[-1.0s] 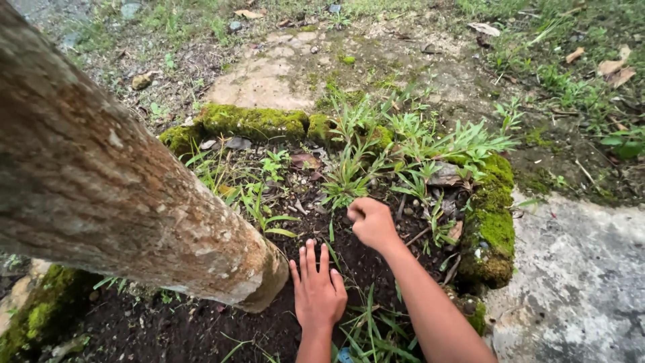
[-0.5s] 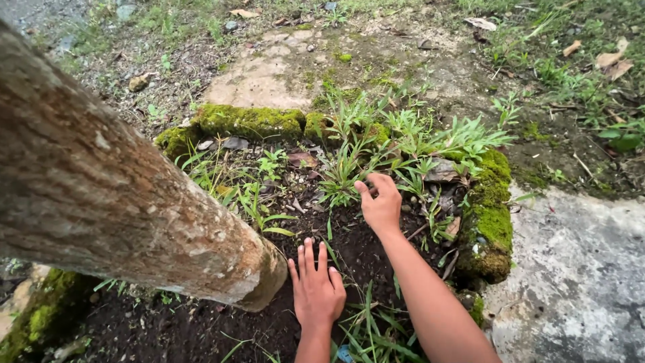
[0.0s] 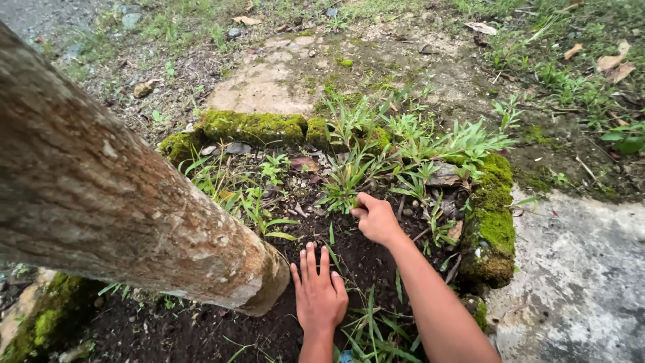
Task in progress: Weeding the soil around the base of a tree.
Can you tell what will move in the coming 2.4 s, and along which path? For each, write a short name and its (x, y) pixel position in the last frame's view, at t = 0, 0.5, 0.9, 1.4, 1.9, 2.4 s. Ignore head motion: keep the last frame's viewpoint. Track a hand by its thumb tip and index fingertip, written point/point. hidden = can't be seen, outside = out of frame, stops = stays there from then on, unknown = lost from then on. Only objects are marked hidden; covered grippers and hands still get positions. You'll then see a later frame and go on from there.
thin grass weed sprig: hidden hidden (351, 197) (344, 205) (341, 231) (333, 233)
right hand: (355, 210)/(358, 207) (351, 227)/(367, 224) (356, 193)/(360, 193) (347, 210)/(355, 212) (359, 223)/(367, 225) (356, 205)/(364, 195)

